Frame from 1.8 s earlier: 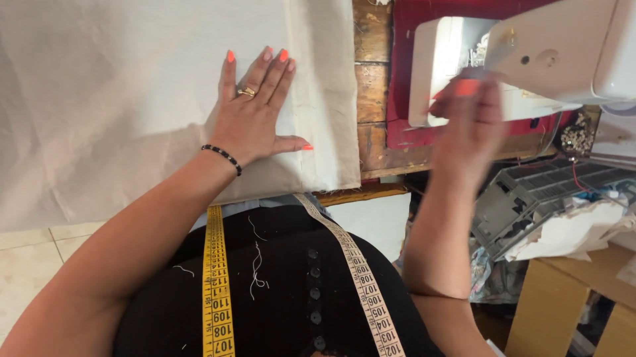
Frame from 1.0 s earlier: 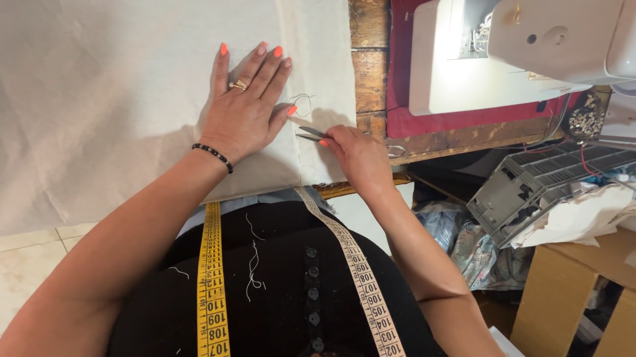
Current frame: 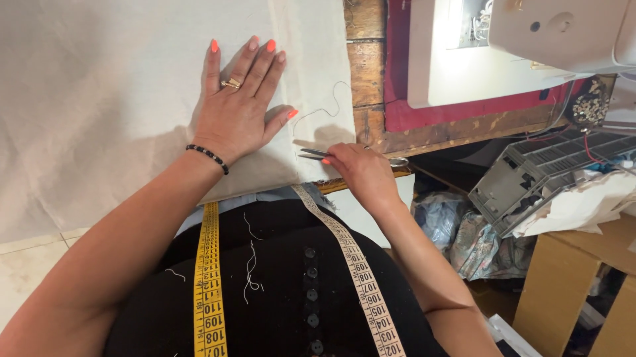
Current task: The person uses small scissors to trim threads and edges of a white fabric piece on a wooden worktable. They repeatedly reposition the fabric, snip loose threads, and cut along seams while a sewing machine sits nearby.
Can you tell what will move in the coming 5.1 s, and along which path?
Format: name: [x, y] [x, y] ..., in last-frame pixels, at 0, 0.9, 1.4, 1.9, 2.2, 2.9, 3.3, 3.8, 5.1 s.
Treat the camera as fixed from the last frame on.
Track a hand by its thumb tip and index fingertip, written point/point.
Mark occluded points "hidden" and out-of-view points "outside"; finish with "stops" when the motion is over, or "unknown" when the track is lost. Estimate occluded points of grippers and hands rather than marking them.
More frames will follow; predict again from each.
white fabric piece: [159, 71] [133, 58] [155, 39] [146, 59] [157, 48] stops
small metal scissors: [341, 159] [342, 139] [337, 63] [331, 123] [337, 135] [340, 119] [499, 138] [360, 35] [365, 24]
left hand: [294, 109]/[281, 53] [157, 147]/[99, 84] [120, 22]/outside [285, 134]/[280, 72] [298, 146]/[294, 81] [298, 148]/[295, 81] [303, 148]/[309, 109] [292, 106]/[295, 98] [296, 138]/[310, 105]
right hand: [327, 159]/[335, 157] [348, 142]/[345, 136] [340, 47]/[335, 61] [335, 124]/[333, 123] [328, 137]/[329, 132] [334, 118]/[331, 117] [498, 139]/[495, 136] [358, 62]/[352, 31] [397, 174]/[390, 172]

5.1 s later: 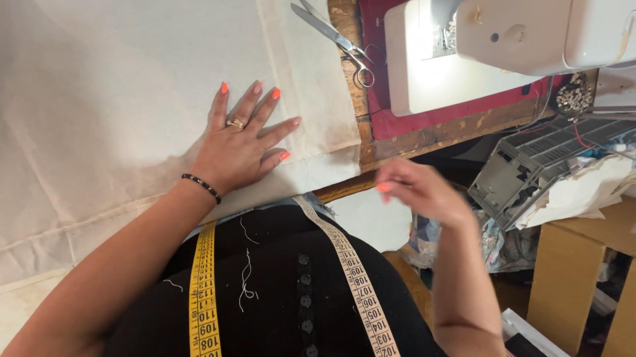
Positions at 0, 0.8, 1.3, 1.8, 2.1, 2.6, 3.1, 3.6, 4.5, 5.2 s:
small metal scissors: [343, 43] [343, 43] [343, 44] [350, 52] [352, 60] [344, 62] [388, 111] [352, 176] [338, 167] [352, 8]
left hand: [287, 155]/[298, 122] [303, 171]/[313, 145] [306, 137]/[301, 145] [302, 159]/[307, 145] [306, 127]/[305, 133] [292, 118]/[287, 128] [330, 133]/[328, 136] [337, 130]/[342, 129] [337, 130]/[341, 130] [223, 193]/[228, 159]
right hand: [386, 180]/[380, 179] [337, 153]/[342, 154] [368, 96]/[362, 69] [369, 88]/[361, 78] [367, 86]/[368, 74] [377, 104]/[371, 79] [376, 144]/[393, 119] [353, 202]/[366, 190] [337, 189]/[358, 176] [343, 55]/[355, 26]

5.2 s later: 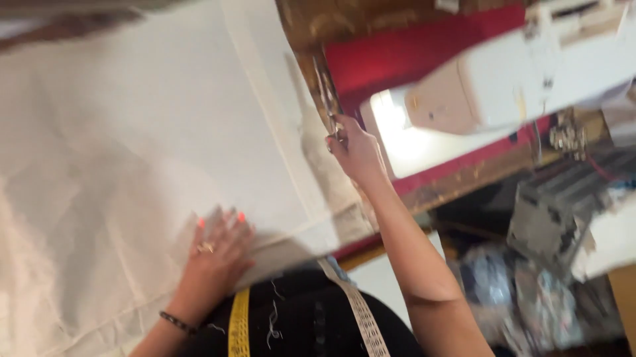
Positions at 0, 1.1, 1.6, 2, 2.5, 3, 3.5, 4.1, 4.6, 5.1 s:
white fabric piece: [159, 159] [155, 168] [216, 171] [217, 191] [215, 175] [216, 178] [208, 195] [185, 195] stops
small metal scissors: [331, 109] hidden hidden hidden [306, 35] [305, 31] [211, 59] [146, 125] [140, 118] [123, 115]
left hand: [250, 257]/[252, 229] [186, 287]/[171, 261] [172, 332]/[167, 300] [162, 340]/[158, 311] [186, 211]/[205, 205] [287, 194]/[288, 166] [232, 259]/[227, 213] [125, 160]/[78, 122] [127, 160]/[82, 118] [125, 158]/[75, 117]
right hand: [332, 139]/[338, 119] [301, 43]/[317, 38] [280, 195]/[286, 153] [312, 213]/[321, 190] [372, 88]/[366, 80] [317, 52]/[310, 25] [220, 61]/[206, 69] [144, 131]/[147, 128] [139, 129]/[145, 123] [117, 119]/[123, 115]

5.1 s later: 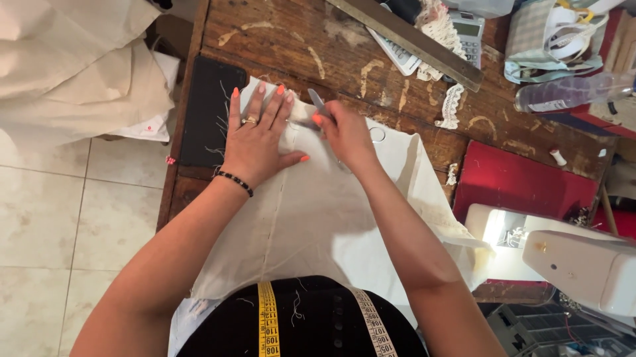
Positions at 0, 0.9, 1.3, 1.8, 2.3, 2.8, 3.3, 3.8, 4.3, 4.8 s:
white fabric piece: [326, 203] [326, 203] [326, 203] [326, 203] [313, 201] [323, 202] [326, 206] [318, 206] stops
small metal scissors: [333, 123] [427, 71] [384, 97] [384, 97] [378, 96] [380, 100] [381, 108] [369, 120] [333, 178] [322, 177]
left hand: [307, 156]/[290, 98] [306, 161]/[285, 94] [304, 178]/[287, 111] [297, 175]/[276, 112] [247, 213]/[212, 187] [285, 172]/[264, 158] [290, 158]/[291, 157] [288, 162]/[290, 161] stops
right hand: [318, 117]/[320, 114] [432, 30]/[435, 36] [328, 106]/[326, 97] [328, 102]/[329, 106] [376, 106]/[381, 91] [378, 104]/[381, 96] [381, 111]/[382, 101] [367, 122]/[361, 110] [320, 172]/[325, 172] [310, 169]/[315, 171]

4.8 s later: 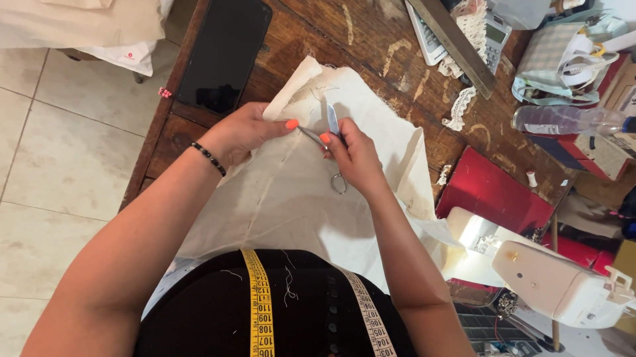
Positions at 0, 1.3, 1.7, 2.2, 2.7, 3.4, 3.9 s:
white fabric piece: [318, 183] [317, 176] [317, 178] [317, 176] [317, 175] [330, 178] [329, 176]
small metal scissors: [338, 147] [330, 174] [327, 172] [327, 173] [338, 163] [323, 205] [320, 200]
left hand: [304, 127]/[299, 123] [287, 158]/[284, 139] [285, 158]/[283, 141] [287, 158]/[284, 142] [285, 158]/[281, 143] [273, 185]/[259, 160] [278, 184]/[269, 161]
right hand: [324, 136]/[327, 140] [312, 166]/[318, 169] [312, 164]/[316, 167] [311, 166]/[316, 168] [333, 147]/[335, 151] [304, 196]/[310, 196] [304, 191]/[310, 194]

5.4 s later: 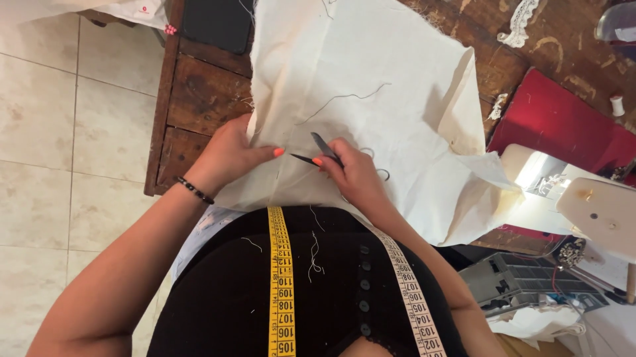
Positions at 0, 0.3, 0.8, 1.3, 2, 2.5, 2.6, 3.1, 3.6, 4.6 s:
white fabric piece: [363, 119] [359, 122] [349, 119] [362, 128] [367, 123] [354, 121] [354, 122] [358, 132] [358, 132] [351, 132]
small metal scissors: [335, 163] [330, 162] [473, 113] [332, 179] [337, 156] [484, 116] [449, 142] [324, 180] [331, 161] [378, 144]
left hand: [287, 156]/[273, 133] [287, 153]/[276, 126] [257, 200]/[249, 179] [278, 171]/[270, 153] [285, 139]/[285, 120] [264, 182]/[263, 164] [266, 178]/[264, 163] [269, 173]/[270, 157] [269, 173]/[270, 155] [257, 184]/[254, 164]
right hand: [316, 159]/[323, 160] [314, 157]/[320, 159] [475, 99]/[473, 105] [315, 176]/[320, 176] [321, 149]/[324, 150] [478, 96]/[484, 99] [450, 119]/[454, 123] [303, 176]/[312, 177] [315, 158]/[320, 158] [384, 117]/[384, 122]

